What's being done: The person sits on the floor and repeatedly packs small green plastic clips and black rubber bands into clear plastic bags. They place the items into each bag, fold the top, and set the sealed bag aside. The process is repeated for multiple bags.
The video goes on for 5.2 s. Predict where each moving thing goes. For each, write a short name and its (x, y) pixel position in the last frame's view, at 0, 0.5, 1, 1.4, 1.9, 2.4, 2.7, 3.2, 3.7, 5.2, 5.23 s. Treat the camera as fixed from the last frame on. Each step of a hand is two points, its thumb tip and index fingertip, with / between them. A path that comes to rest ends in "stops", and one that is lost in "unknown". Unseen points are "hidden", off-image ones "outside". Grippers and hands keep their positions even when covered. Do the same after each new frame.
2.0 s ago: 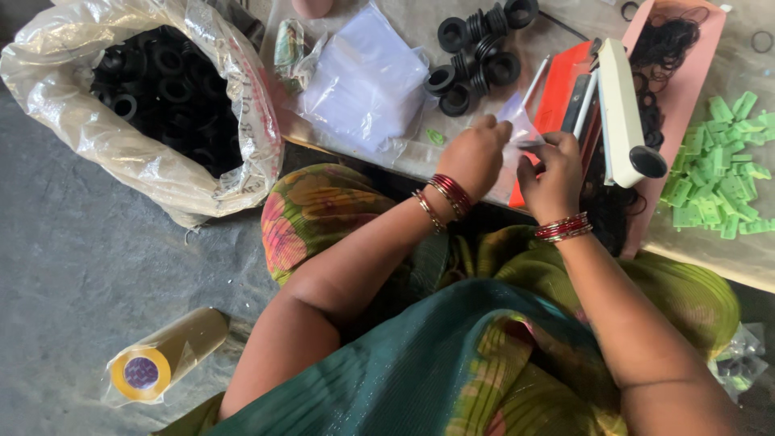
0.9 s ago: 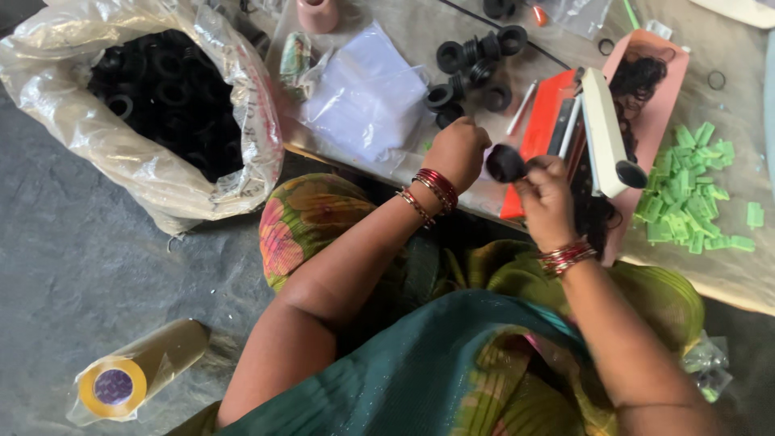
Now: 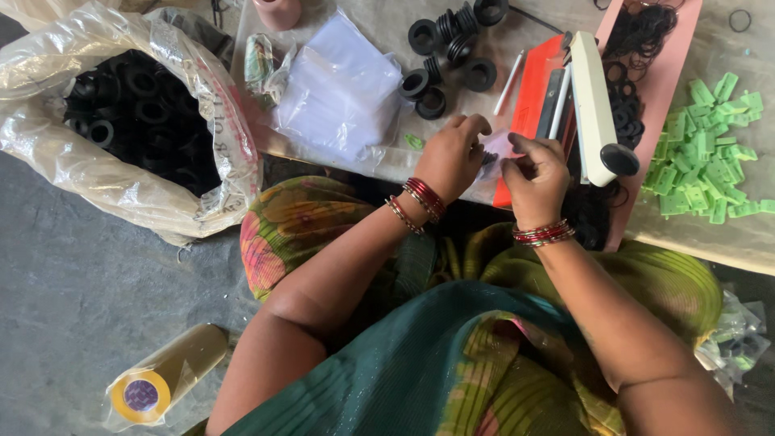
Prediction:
small clear plastic bag: (495, 153) (492, 151) (497, 144) (498, 136) (501, 136) (504, 130) (505, 123) (517, 121) (517, 120) (502, 178) (502, 177)
black rubber grommet: (486, 157) (488, 152) (490, 147) (487, 134) (490, 133) (493, 128) (496, 120) hidden hidden hidden hidden
bunch of thin black rubber rings: hidden hidden hidden hidden (601, 194) (611, 169) (618, 154) (630, 127) hidden (513, 185) (512, 186)
left hand: (479, 146)/(483, 131) (469, 146)/(480, 143) (478, 135)/(489, 124) (481, 130)/(491, 118) (484, 128)/(493, 119) (487, 120)/(497, 111) (491, 115)/(502, 107) (501, 114)/(506, 114) (501, 113)/(504, 114) (487, 171)/(503, 162) (488, 169)/(505, 159)
right hand: (506, 163)/(511, 139) (516, 178)/(515, 167) (573, 207)/(578, 195) (573, 208)/(575, 201) (603, 197)/(603, 191) (581, 156)/(591, 154) (596, 159)/(594, 165) (655, 115)/(645, 115) (623, 79)/(615, 73) (543, 171)/(527, 166) (546, 177)/(531, 169)

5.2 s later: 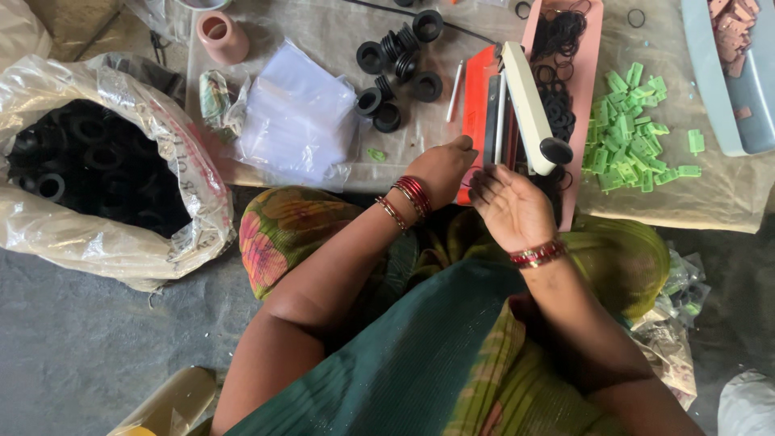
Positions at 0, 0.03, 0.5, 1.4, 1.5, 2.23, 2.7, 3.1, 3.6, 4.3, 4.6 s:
small clear plastic bag: (470, 179) (469, 179) (472, 143) (468, 142) (469, 142) (469, 143) (471, 143) (474, 144) (462, 161) (454, 193) (441, 217)
small bunch of green plastic clips: hidden hidden hidden hidden hidden hidden hidden (601, 151) (649, 138) hidden hidden
left hand: (456, 175)/(469, 165) (456, 173)/(469, 162) (452, 144)/(469, 126) (453, 144)/(467, 120) (452, 144)/(469, 120) (452, 146)/(469, 122) (453, 146)/(470, 122) (459, 146)/(472, 127) (440, 160)/(461, 142) (450, 198)/(456, 183) (451, 200)/(457, 176)
right hand: (505, 169)/(490, 166) (508, 174)/(494, 168) (685, 168)/(691, 164) (584, 178)/(592, 175) (575, 180)/(579, 173) (584, 182)/(579, 171) (584, 183)/(580, 175) (582, 170)/(590, 158) (649, 162)/(671, 150) (464, 190)/(460, 187) (477, 204)/(463, 195)

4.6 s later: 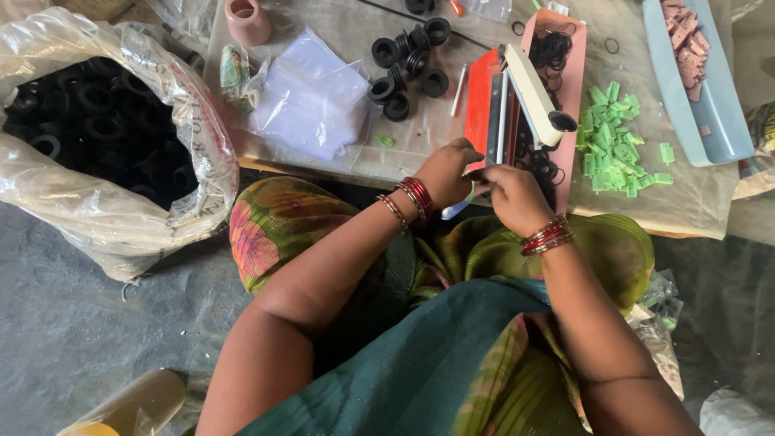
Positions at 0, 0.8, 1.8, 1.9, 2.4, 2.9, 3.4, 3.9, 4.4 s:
small clear plastic bag: (463, 197) (458, 187) (471, 162) (470, 162) (472, 162) (472, 163) (470, 168) (469, 171) (482, 159)
small bunch of green plastic clips: hidden hidden (461, 155) (460, 155) (467, 157) (466, 163) (459, 171) (468, 173) (482, 158)
left hand: (473, 181)/(479, 160) (461, 184)/(473, 160) (453, 157)/(452, 150) (455, 158)/(452, 150) (458, 161)/(456, 149) (459, 163)/(456, 148) (459, 168)/(457, 151) (463, 167)/(459, 154) (472, 155)/(455, 146)
right hand: (497, 185)/(483, 178) (471, 200)/(467, 193) (494, 180)/(488, 171) (491, 186)/(488, 176) (481, 192)/(480, 169) (483, 186)/(484, 164) (477, 195)/(476, 172) (501, 182)/(492, 157) (511, 171)/(510, 162)

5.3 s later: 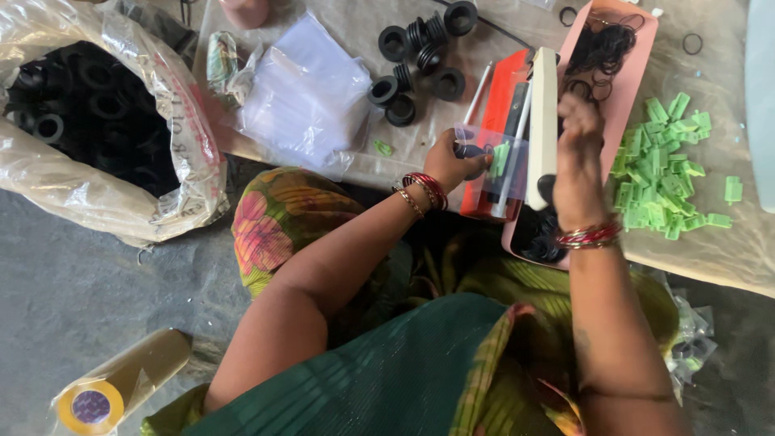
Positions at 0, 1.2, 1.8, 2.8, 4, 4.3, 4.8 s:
small clear plastic bag: (492, 160) (484, 156) (483, 155) (497, 182) (574, 200) outside hidden
black rubber grommet: (470, 156) (470, 160) (469, 158) (472, 183) hidden hidden hidden
small bunch of green plastic clips: (500, 159) (496, 157) (495, 156) (502, 186) (565, 202) outside hidden
orange heat sealer with cream lever: (541, 128) (523, 130) (523, 129) (554, 125) stops
left hand: (490, 159)/(470, 140) (467, 127)/(461, 138) (467, 129)/(455, 140) (478, 169)/(476, 159) (504, 197)/(510, 170) (500, 192)/(504, 167) (483, 165)/(478, 150)
right hand: (573, 129)/(568, 97) (518, 167)/(533, 143) (520, 167)/(533, 143) (631, 139)/(617, 136) (610, 211)/(612, 204) outside (582, 200)/(581, 200)

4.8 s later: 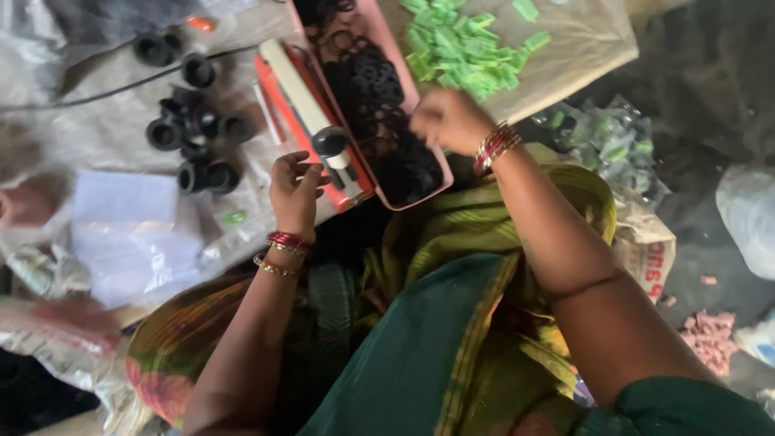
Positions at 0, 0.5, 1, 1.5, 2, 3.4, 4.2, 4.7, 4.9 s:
small clear plastic bag: hidden hidden (182, 189) (177, 181) (335, 177) (280, 181) (251, 179) (276, 167) (259, 184)
left hand: (316, 168)/(305, 157) (174, 178)/(173, 176) (81, 221)/(89, 213) (101, 196)/(107, 188) (298, 212)/(291, 194) (282, 174)/(278, 186) (284, 178)/(277, 175) (291, 189)/(283, 179) (245, 193)/(246, 185)
right hand: (419, 126)/(421, 126) (322, 217)/(319, 209) (217, 199)/(192, 189) (214, 200)/(213, 193) (322, 162)/(323, 157) (292, 192)/(287, 168) (302, 175)/(300, 159) (299, 187)/(295, 164) (296, 192)/(292, 184)

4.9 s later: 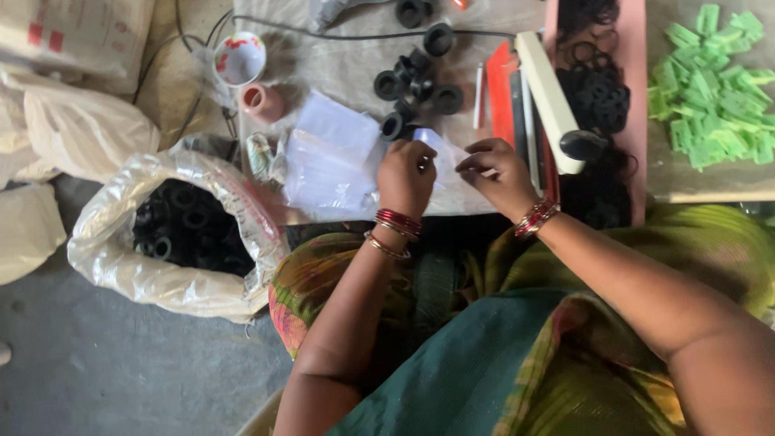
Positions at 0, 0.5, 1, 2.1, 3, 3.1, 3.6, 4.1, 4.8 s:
small clear plastic bag: (441, 155) (394, 150) (439, 154) (466, 138) (473, 155) (473, 157) (466, 159) (465, 150) (476, 139)
black rubber grommet: (412, 133) (424, 129) (472, 134) (478, 152) (467, 152) (465, 154) (450, 154) hidden hidden
left hand: (427, 159)/(431, 153) (383, 151)/(384, 140) (430, 154)/(436, 150) (459, 154)/(465, 137) (459, 152)/(460, 147) (457, 156)/(463, 152) (454, 157)/(456, 142) (453, 154)/(464, 127) (464, 150)/(474, 114)
right hand: (466, 173)/(465, 165) (439, 151)/(436, 135) (502, 148)/(493, 149) (485, 157)/(482, 155) (486, 153)/(494, 154) (491, 149)/(497, 153) (485, 200)/(480, 190) (571, 184)/(573, 171) (554, 129)/(556, 122)

